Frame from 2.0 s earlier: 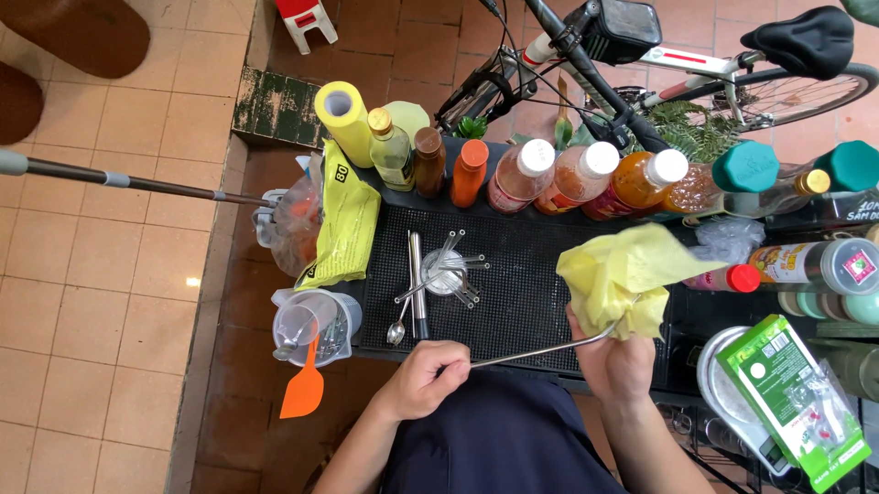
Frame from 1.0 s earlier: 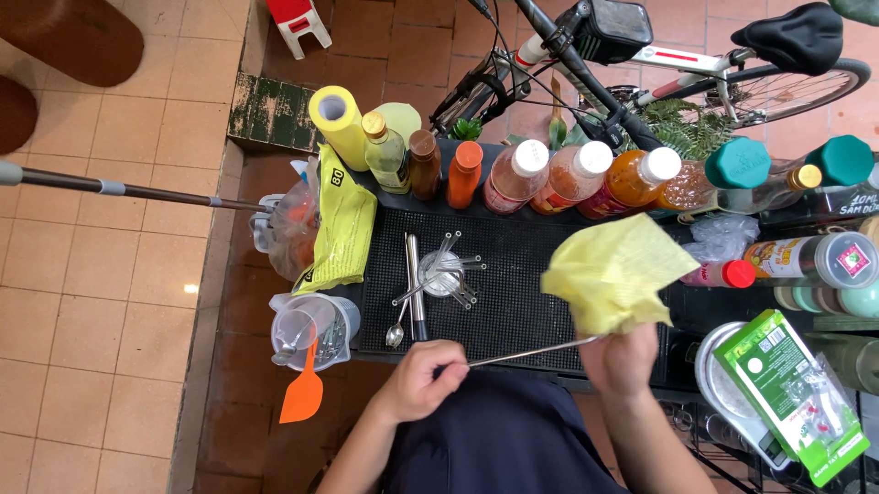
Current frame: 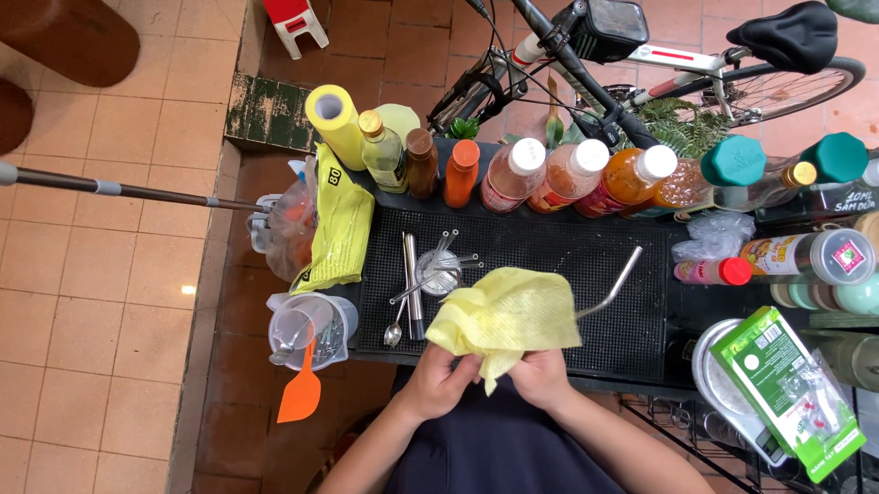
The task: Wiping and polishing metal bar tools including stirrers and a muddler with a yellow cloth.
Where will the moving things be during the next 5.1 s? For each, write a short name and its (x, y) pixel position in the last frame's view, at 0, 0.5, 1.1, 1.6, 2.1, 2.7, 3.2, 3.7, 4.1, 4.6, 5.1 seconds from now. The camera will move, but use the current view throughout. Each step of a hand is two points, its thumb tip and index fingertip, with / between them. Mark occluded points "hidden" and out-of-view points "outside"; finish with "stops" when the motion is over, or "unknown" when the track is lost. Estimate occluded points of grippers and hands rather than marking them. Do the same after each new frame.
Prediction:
yellow cloth: (505, 318) (605, 266) (591, 283) (493, 297) (589, 249) (461, 225) (478, 239) (585, 262) (598, 266) (540, 279) (723, 303)
bent metal straw: (566, 318) (547, 318) (564, 327) (530, 317) (540, 286) (450, 269) hidden hidden hidden hidden hidden
bent metal straw: (405, 281) (405, 281) (405, 281) (405, 281) (405, 281) (405, 281) (402, 276) (391, 276) (434, 296) (526, 340) (690, 370)
left hand: (481, 354)/(488, 350) (459, 348)/(456, 343) (481, 356)/(477, 351) (476, 365)/(473, 360) (432, 343)/(433, 333) (399, 298)/(397, 298) (405, 292)/(396, 292) (398, 296)/(389, 295) (404, 358)/(401, 351) (495, 373)/(504, 371) (639, 400)/(637, 410)
right hand: (494, 352)/(489, 333) (594, 294)/(597, 275) (594, 314)/(597, 295) (510, 337)/(502, 336) (596, 271)/(594, 258) (467, 276)/(460, 263) (470, 293)/(464, 280) (599, 281)/(597, 259) (604, 301)/(597, 268) (543, 362)/(519, 329) (723, 350)/(715, 317)

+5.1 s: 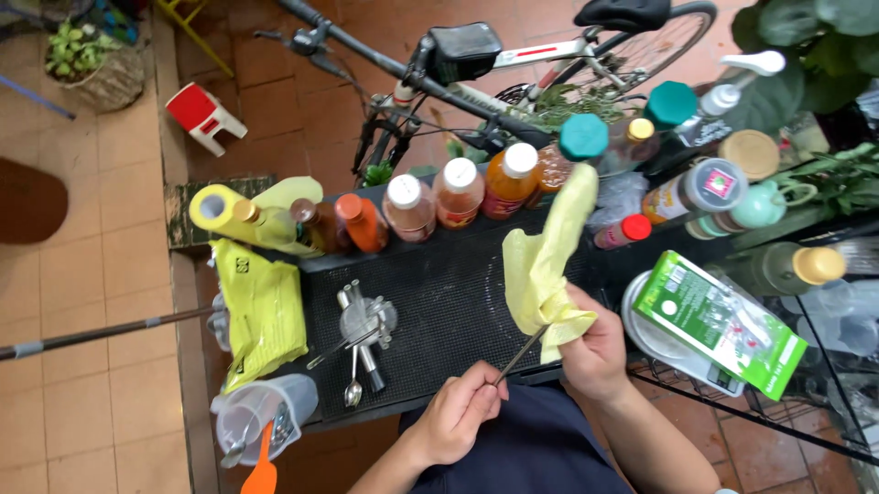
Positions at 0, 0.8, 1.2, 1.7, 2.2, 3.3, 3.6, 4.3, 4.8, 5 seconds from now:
yellow cloth: (545, 274) (558, 291) (609, 260) (562, 288) (542, 299) (526, 300) (481, 332) (419, 362) (415, 363) (413, 355)
bent metal straw: (529, 346) (568, 320) (578, 324) (559, 351) (564, 309) (555, 307) (452, 333) (345, 383) (341, 370) (355, 360)
left hand: (496, 387)/(500, 396) (541, 351)/(552, 344) (546, 350)/(556, 344) (547, 354)/(568, 372) (532, 346)/(550, 357) (513, 334)/(512, 343) (422, 310)/(424, 276) (155, 435)/(200, 436) (198, 351)/(226, 366) (251, 336)/(274, 351)
right hand: (555, 318)/(543, 289) (552, 343)/(543, 334) (618, 295)/(602, 267) (579, 318)/(560, 294) (545, 330)/(527, 327) (528, 324)/(506, 320) (491, 345)/(475, 352) (417, 381)/(420, 388) (409, 382)/(405, 390) (404, 370)/(402, 385)

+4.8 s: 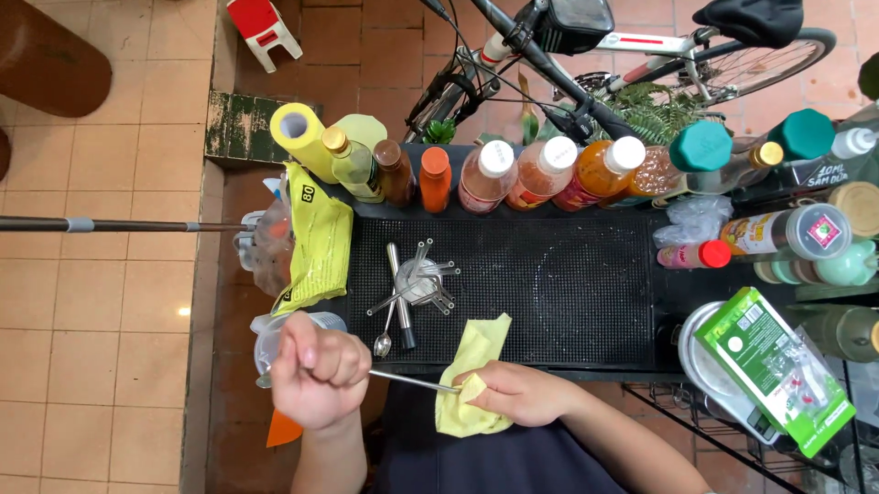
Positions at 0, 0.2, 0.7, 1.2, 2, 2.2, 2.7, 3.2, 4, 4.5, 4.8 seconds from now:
yellow cloth: (474, 377) (473, 369) (466, 365) (483, 372) (497, 357) (496, 353) (504, 367) (501, 378) (496, 372) (500, 369) (502, 360)
bent metal straw: (415, 381) (428, 373) (424, 364) (436, 367) (479, 357) (477, 356) (442, 359) (477, 366) (425, 359) (464, 370) (455, 365)
left hand: (281, 341)/(306, 360) (332, 333)/(351, 350) (339, 322)/(353, 337) (342, 315)/(359, 337) (483, 353)/(466, 335) (479, 351)/(458, 355) (381, 332)/(385, 336) (457, 350)/(440, 360) (362, 335)/(370, 337) (443, 356)/(422, 366) (484, 363)/(469, 370)
right hand: (468, 398)/(458, 401) (464, 384)/(456, 395) (455, 377)/(452, 390) (471, 386)/(470, 398) (489, 371)/(480, 377) (489, 369)/(481, 374) (502, 381)/(487, 383) (503, 383)/(492, 394) (492, 382)/(478, 385) (491, 385)/(482, 390) (492, 379)/(482, 380)

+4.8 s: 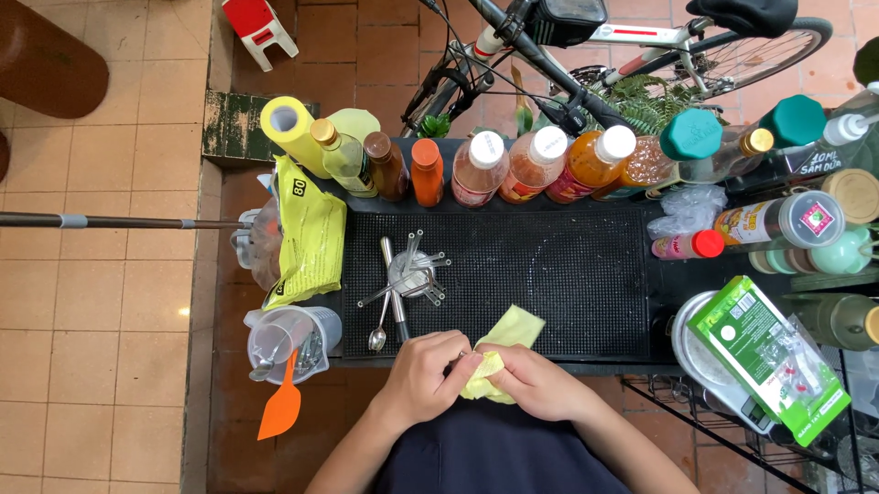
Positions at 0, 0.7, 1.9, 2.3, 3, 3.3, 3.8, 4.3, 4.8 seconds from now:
yellow cloth: (497, 354) (494, 360) (487, 377) (492, 375) (494, 356) (508, 328) (613, 283) (611, 299) (526, 310)
bent metal straw: (450, 359) (428, 348) (428, 337) (441, 339) (482, 333) (501, 339) (539, 351) (534, 345) (598, 328)
left hand: (478, 355)/(463, 363) (381, 317)/(372, 340) (372, 303)/(354, 291) (396, 314)/(385, 311) (466, 344)/(469, 335) (482, 364)/(482, 325) (492, 368)/(496, 385) (489, 360)/(483, 377) (486, 355)/(489, 368)
right hand: (487, 373)/(477, 374) (483, 372)/(475, 379) (491, 376)/(472, 380) (491, 373)/(474, 372) (495, 348)/(474, 349) (514, 329)/(491, 325) (649, 284)/(623, 241) (642, 306)/(614, 257) (509, 357)/(503, 347)

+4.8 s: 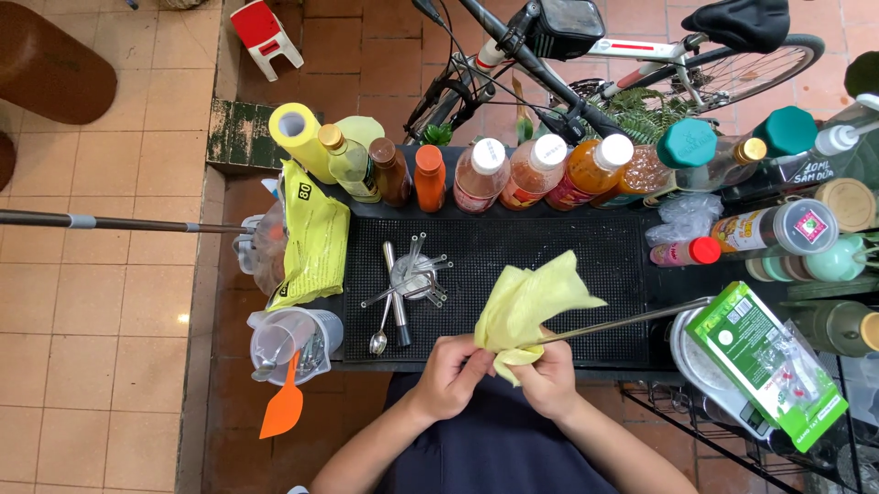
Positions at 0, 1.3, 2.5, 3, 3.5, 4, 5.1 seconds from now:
yellow cloth: (529, 310) (574, 308) (709, 309) (558, 321) (465, 356) (475, 352) (527, 320)
bent metal straw: (602, 327) (589, 329) (609, 354) (581, 332) (424, 400) (384, 374) (395, 279)
left hand: (491, 352)/(493, 366) (492, 352)/(487, 371) (496, 371)/(494, 388) (484, 361)/(487, 377) (383, 387)/(404, 350) (264, 384)/(268, 374) (408, 284)/(395, 269)
right hand: (512, 357)/(506, 347) (583, 332)/(578, 303) (751, 350)/(707, 289) (560, 338)/(562, 302) (463, 399)/(453, 395) (463, 380)/(461, 384) (559, 311)/(526, 299)

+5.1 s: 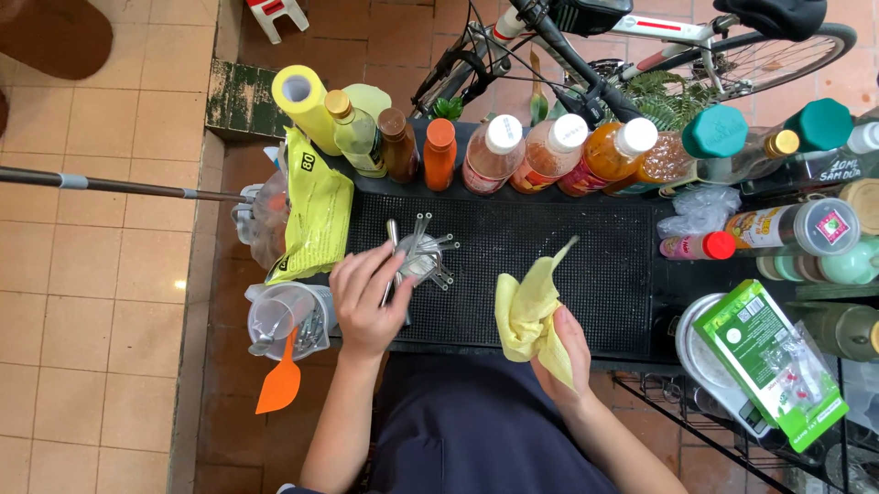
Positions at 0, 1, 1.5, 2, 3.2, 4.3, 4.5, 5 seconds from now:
yellow cloth: (532, 316) (546, 317) (549, 296) (490, 316) (535, 277) (508, 278) (535, 277) (570, 274)
steel muddler with black tip: (397, 270) (388, 310) (371, 427) (492, 352) (549, 307) (548, 303) (529, 306) (476, 321)
left hand: (413, 273)/(400, 257) (406, 330)/(400, 323) (422, 422)/(411, 407) (486, 398)/(507, 387) (515, 353)/(512, 321) (492, 334)/(504, 328) (493, 336)/(485, 309) (440, 319)/(441, 305)
right hand: (565, 309)/(531, 294) (567, 306)/(541, 294) (575, 304)/(553, 293) (502, 350)/(479, 353) (562, 292)/(548, 273) (521, 315)/(508, 304) (573, 278)/(544, 261) (560, 311)/(542, 294)

